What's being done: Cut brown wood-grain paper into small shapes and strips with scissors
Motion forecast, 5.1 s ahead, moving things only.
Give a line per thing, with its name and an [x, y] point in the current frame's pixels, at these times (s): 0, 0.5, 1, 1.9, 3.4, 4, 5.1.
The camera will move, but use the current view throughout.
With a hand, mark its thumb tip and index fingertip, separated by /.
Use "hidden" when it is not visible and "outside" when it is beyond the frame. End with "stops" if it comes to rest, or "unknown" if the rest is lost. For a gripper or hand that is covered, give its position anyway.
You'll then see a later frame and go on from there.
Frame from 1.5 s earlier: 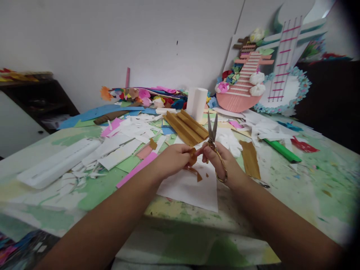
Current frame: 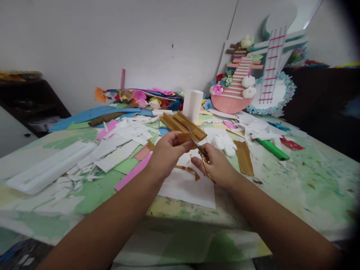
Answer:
small rounded brown paper piece: [184, 140] [184, 140] [184, 140] [185, 143] [189, 148] [187, 149] [182, 151]
left hand: [194, 143]/[191, 138] [194, 145]/[193, 141] [192, 142]/[194, 142] [187, 137]/[189, 142] [191, 143]/[192, 152] [188, 140]/[188, 151] [184, 142]/[184, 151]

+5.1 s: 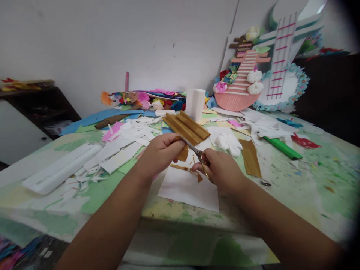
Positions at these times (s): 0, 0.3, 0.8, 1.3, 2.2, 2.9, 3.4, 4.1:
gold-handled scissors: [199, 154] [208, 147] [201, 153] [199, 153] [200, 152] [199, 153] [215, 143] [214, 141]
small rounded brown paper piece: [182, 152] [183, 148] [188, 150] [189, 153] [188, 155] [187, 156] [186, 146] [152, 148]
left hand: [184, 143]/[184, 152] [182, 146]/[187, 148] [186, 145]/[188, 150] [190, 145]/[193, 150] [187, 145]/[191, 152] [188, 146]/[190, 153] [182, 141]/[184, 142] [140, 147]/[145, 142]
right hand: [192, 164]/[204, 164] [199, 153]/[209, 160] [194, 162]/[203, 160] [192, 162]/[203, 162] [192, 164]/[206, 163] [191, 164]/[207, 164] [207, 142]/[213, 150] [209, 143]/[213, 149]

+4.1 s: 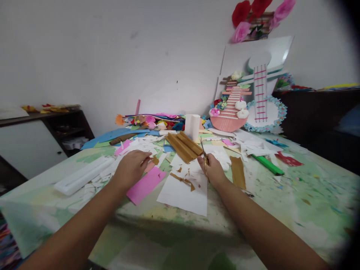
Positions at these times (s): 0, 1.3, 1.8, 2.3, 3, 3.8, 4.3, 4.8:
gold-handled scissors: [204, 156] [214, 149] [253, 160] [306, 175] [282, 171] [262, 177] [251, 180] [251, 180]
brown wood-grain paper strip: [238, 172] [238, 172] hidden hidden [235, 165] [192, 184] [205, 180] [203, 188]
left hand: [146, 158]/[150, 155] [194, 156]/[189, 148] [222, 166]/[219, 164] unknown
right hand: [199, 157]/[204, 163] [209, 151]/[212, 156] unknown

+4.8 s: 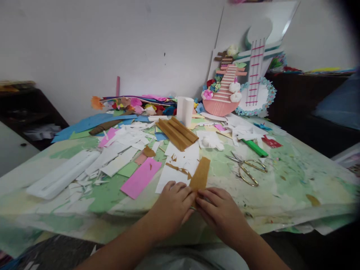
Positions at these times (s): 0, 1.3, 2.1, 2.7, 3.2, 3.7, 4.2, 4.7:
brown wood-grain paper strip: [200, 176] [187, 172] [186, 172] [185, 172] [182, 171] [181, 175] stops
left hand: [194, 211]/[197, 197] [181, 192]/[182, 179] [184, 200]/[187, 189] [185, 205]/[189, 190] [186, 204]/[188, 189] [177, 195]/[178, 180] [182, 206]/[187, 193] [184, 207]/[187, 194]
right hand: [201, 208]/[195, 200] [194, 190]/[190, 190] [192, 188]/[190, 180] [192, 187]/[191, 179] [191, 188]/[188, 183] stops

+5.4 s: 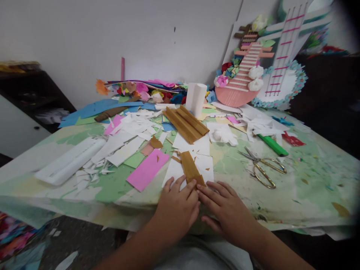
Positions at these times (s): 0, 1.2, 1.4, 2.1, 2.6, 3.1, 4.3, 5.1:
gold-handled scissors: [256, 160] [256, 160] [256, 160] [256, 160] [258, 162] [257, 161] hidden [202, 142]
brown wood-grain paper strip: [191, 170] [186, 191] [186, 193] [203, 190] [201, 146] [194, 147] [192, 143] [192, 140]
left hand: [198, 203]/[199, 191] [184, 225]/[186, 229] [187, 215]/[191, 214] [202, 173]/[202, 166] [210, 134]/[205, 129] [202, 136]/[197, 130] [196, 131]/[191, 127] [194, 129]/[191, 125]
right hand: [204, 216]/[196, 195] [199, 215]/[192, 203] [197, 222]/[191, 207] [207, 182]/[198, 186] [259, 170]/[265, 175] [266, 171]/[268, 172] unknown

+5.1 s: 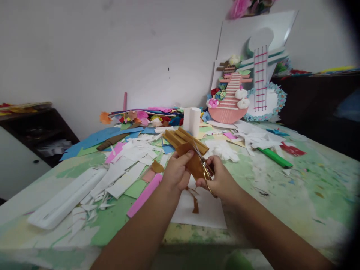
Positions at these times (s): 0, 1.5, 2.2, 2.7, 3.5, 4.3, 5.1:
gold-handled scissors: [204, 162] [205, 167] [213, 166] [219, 160] [228, 162] [209, 171] [209, 172]
brown wood-grain paper strip: [193, 162] [195, 164] [195, 169] [208, 176] [212, 183] [198, 163] [199, 163]
left hand: [194, 151]/[191, 147] [198, 154]/[194, 148] [194, 153]/[191, 150] [205, 156]/[215, 156] [215, 167]/[215, 160] [196, 153]/[190, 147] [202, 157]/[197, 151]
right hand: [196, 182]/[208, 166] [201, 177]/[204, 172] [205, 172]/[212, 162] [210, 168]/[224, 162] [219, 168]/[229, 162] [202, 179]/[213, 174] [201, 178]/[209, 179]

